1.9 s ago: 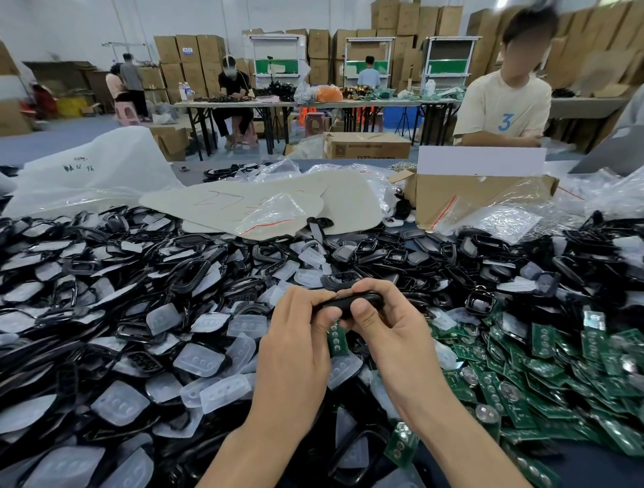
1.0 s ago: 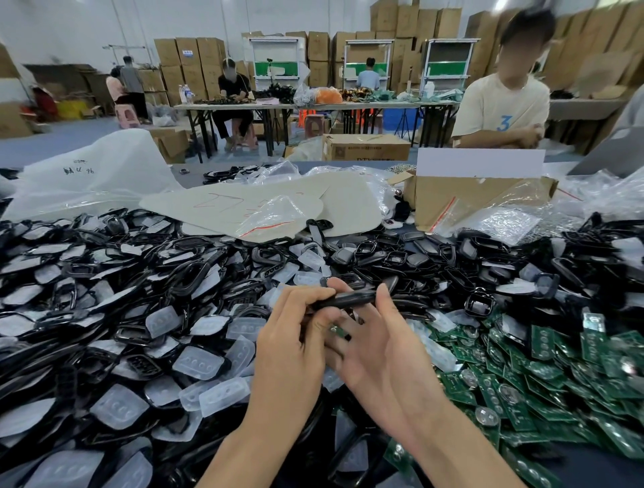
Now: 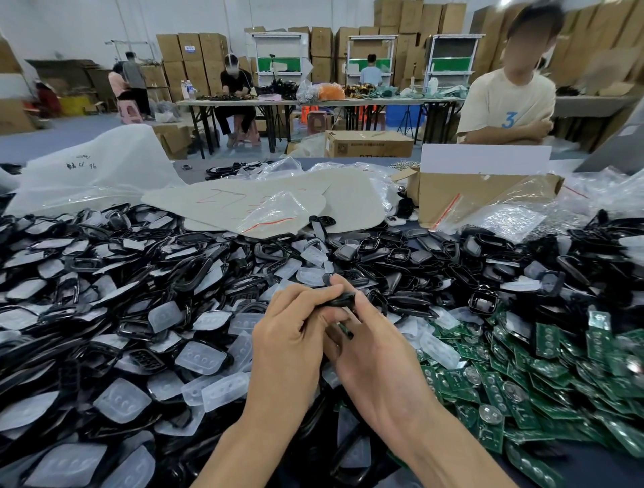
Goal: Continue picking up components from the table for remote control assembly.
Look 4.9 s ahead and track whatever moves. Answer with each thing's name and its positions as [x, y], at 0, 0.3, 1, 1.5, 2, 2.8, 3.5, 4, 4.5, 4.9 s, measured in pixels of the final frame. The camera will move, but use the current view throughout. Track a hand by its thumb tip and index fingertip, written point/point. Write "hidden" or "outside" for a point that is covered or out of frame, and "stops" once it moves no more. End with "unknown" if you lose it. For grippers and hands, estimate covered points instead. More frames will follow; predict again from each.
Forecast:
black assembled remote control: [338, 301] [335, 303] [323, 303] [348, 295] [340, 298] [344, 301] [334, 302] [340, 301] [351, 296] [413, 322]
left hand: [324, 311]/[346, 290] [330, 303]/[344, 284] [315, 285]/[326, 275] [342, 301]/[350, 287] [337, 303]/[338, 285] [329, 305]/[338, 291] [323, 308]/[337, 297] [329, 312]/[343, 297] [348, 304]/[347, 289] [409, 330]/[416, 319]
right hand: [355, 297]/[327, 281] [347, 302]/[329, 288] [333, 327]/[319, 303] [340, 304]/[339, 284] [362, 293]/[330, 281] [360, 295]/[333, 287] [347, 300]/[333, 282] [352, 299]/[338, 283] [374, 291]/[343, 281] [451, 315]/[399, 296]

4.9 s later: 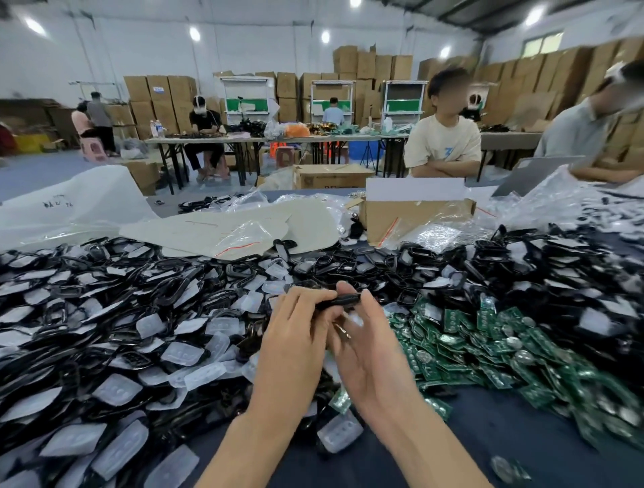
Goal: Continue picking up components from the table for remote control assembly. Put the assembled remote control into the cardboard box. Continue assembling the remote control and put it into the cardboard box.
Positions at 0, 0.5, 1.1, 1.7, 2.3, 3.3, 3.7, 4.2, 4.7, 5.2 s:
black assembled remote control: [338, 301] outside hidden hidden hidden hidden hidden hidden hidden hidden
green circuit board: hidden hidden hidden hidden hidden [285, 279] [294, 282] [297, 290] [304, 292] [307, 291]
black plastic remote shell half: hidden hidden hidden hidden hidden [388, 292] [388, 295] [383, 293] [351, 295] [348, 299]
left hand: [334, 304]/[339, 297] outside outside [436, 416]/[429, 367] [376, 349]/[394, 338] [287, 283]/[300, 293] [291, 286]/[301, 282] [290, 292]/[296, 279] [300, 293]/[299, 279] [302, 291]/[304, 282]
right hand: [360, 292]/[332, 286] outside outside [499, 330]/[499, 311] [443, 301]/[440, 284] [385, 297]/[392, 280] [384, 295]/[386, 283] [366, 281]/[367, 281] [358, 278]/[340, 286] [336, 294]/[332, 286]

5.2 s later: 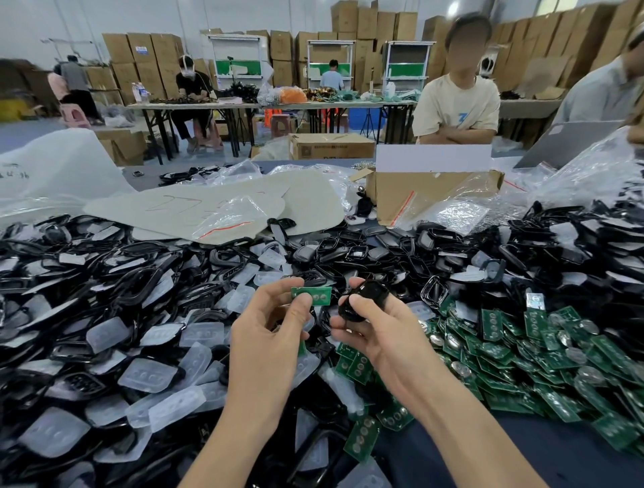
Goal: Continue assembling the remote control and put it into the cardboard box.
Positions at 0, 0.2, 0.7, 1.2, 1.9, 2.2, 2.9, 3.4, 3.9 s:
green circuit board: [311, 296] [314, 298] [310, 303] [313, 306] [311, 301] [318, 298] [402, 272] [385, 277] [398, 290]
black plastic remote shell half: [363, 301] [349, 301] [322, 297] [321, 301] [314, 299] [320, 298] [401, 275] [385, 279] [397, 289]
translucent button pad on shiny frame: [365, 476] [365, 476] [365, 476] [365, 476] [365, 476] [365, 476] [365, 476] outside [359, 484]
left hand: [305, 295]/[307, 284] [308, 295]/[310, 282] [302, 297]/[302, 288] [303, 298]/[309, 289] [304, 294]/[299, 278] [311, 294]/[306, 289] [308, 305]/[312, 319] outside/[378, 445] [381, 475]/[377, 431]
right hand: [348, 296]/[343, 284] [342, 297]/[332, 296] [320, 312]/[305, 293] [316, 314]/[301, 311] [314, 313]/[299, 307] [318, 306]/[307, 304] [403, 269]/[392, 275] [378, 276]/[376, 282] [392, 275]/[381, 272]

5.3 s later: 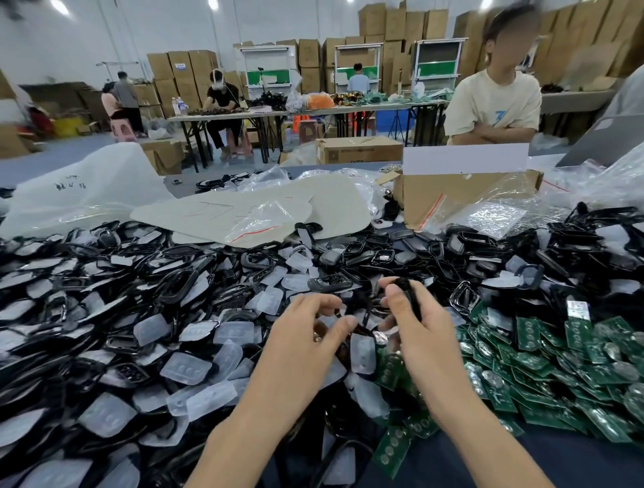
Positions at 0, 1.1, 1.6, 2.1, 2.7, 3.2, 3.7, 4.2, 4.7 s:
green circuit board: [408, 299] [194, 237] [193, 241] [201, 242] [210, 264] [304, 309] hidden hidden hidden
black plastic remote shell half: [404, 299] [190, 238] [190, 242] [198, 243] [213, 258] [308, 314] [378, 340] [363, 333] [371, 328]
black shell half with translucent button pad: hidden hidden hidden hidden [116, 251] [267, 264] [343, 293] [341, 299] [350, 298]
left hand: [351, 314]/[343, 301] [90, 270]/[89, 277] [106, 279]/[94, 293] [95, 276]/[92, 271] [112, 253]/[111, 246] [244, 284]/[243, 279] [325, 279]/[325, 270] [330, 290]/[337, 290] [343, 299]/[346, 292]
right hand: [392, 280]/[377, 278] [180, 233]/[164, 230] [182, 239]/[166, 237] [190, 239]/[172, 236] [204, 242]/[199, 234] [281, 250]/[276, 267] [361, 289]/[344, 290] [351, 285]/[331, 285] [363, 286]/[343, 288]

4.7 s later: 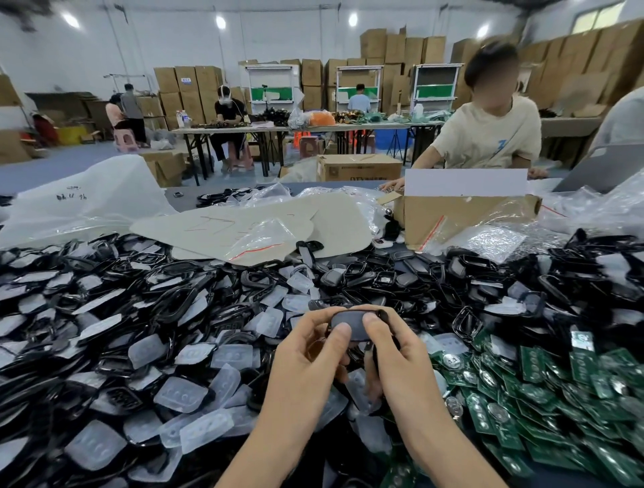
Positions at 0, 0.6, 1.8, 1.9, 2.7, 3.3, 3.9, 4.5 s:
black shell half with translucent button pad: [355, 325] [362, 326] [363, 340] [367, 337] [353, 334] [330, 323] [339, 327] [340, 328]
left hand: [348, 326]/[351, 319] [349, 332]/[349, 336] [342, 341]/[364, 329] [344, 350]/[368, 332] [349, 331]/[357, 324] [320, 317]/[327, 316] [333, 324]/[328, 315] [332, 325]/[331, 324]
right hand: [367, 313]/[348, 315] [360, 315]/[353, 322] [363, 318]/[349, 317] [368, 314]/[357, 313] [355, 321]/[344, 304] [346, 324]/[337, 304] [355, 317]/[341, 320] [352, 317]/[339, 316]

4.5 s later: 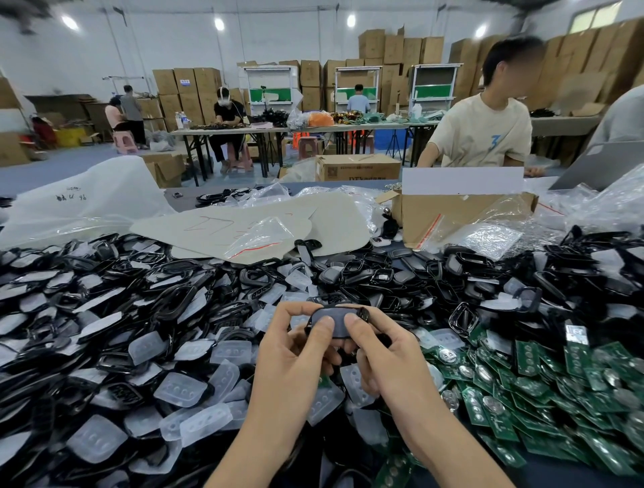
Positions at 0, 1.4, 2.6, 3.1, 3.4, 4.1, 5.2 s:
green circuit board: hidden [376, 351] [354, 335] [351, 335] [348, 335] hidden hidden
black plastic remote shell half: hidden [380, 343] [356, 333] [354, 332] [351, 333] [359, 323] [360, 322]
black shell half with translucent button pad: [337, 322] [327, 318] [311, 313] [326, 321] [327, 321] [348, 335] [350, 329]
left hand: [329, 319]/[328, 318] [327, 321]/[317, 321] [314, 313]/[310, 304] [330, 323]/[326, 315] [331, 325]/[327, 319] [337, 341]/[354, 310] [351, 341]/[353, 321]
right hand: [348, 312]/[335, 310] [361, 337]/[354, 305] [352, 323]/[351, 302] [344, 322]/[340, 307] [340, 326]/[337, 312] [350, 322]/[346, 304] [352, 318]/[348, 311]

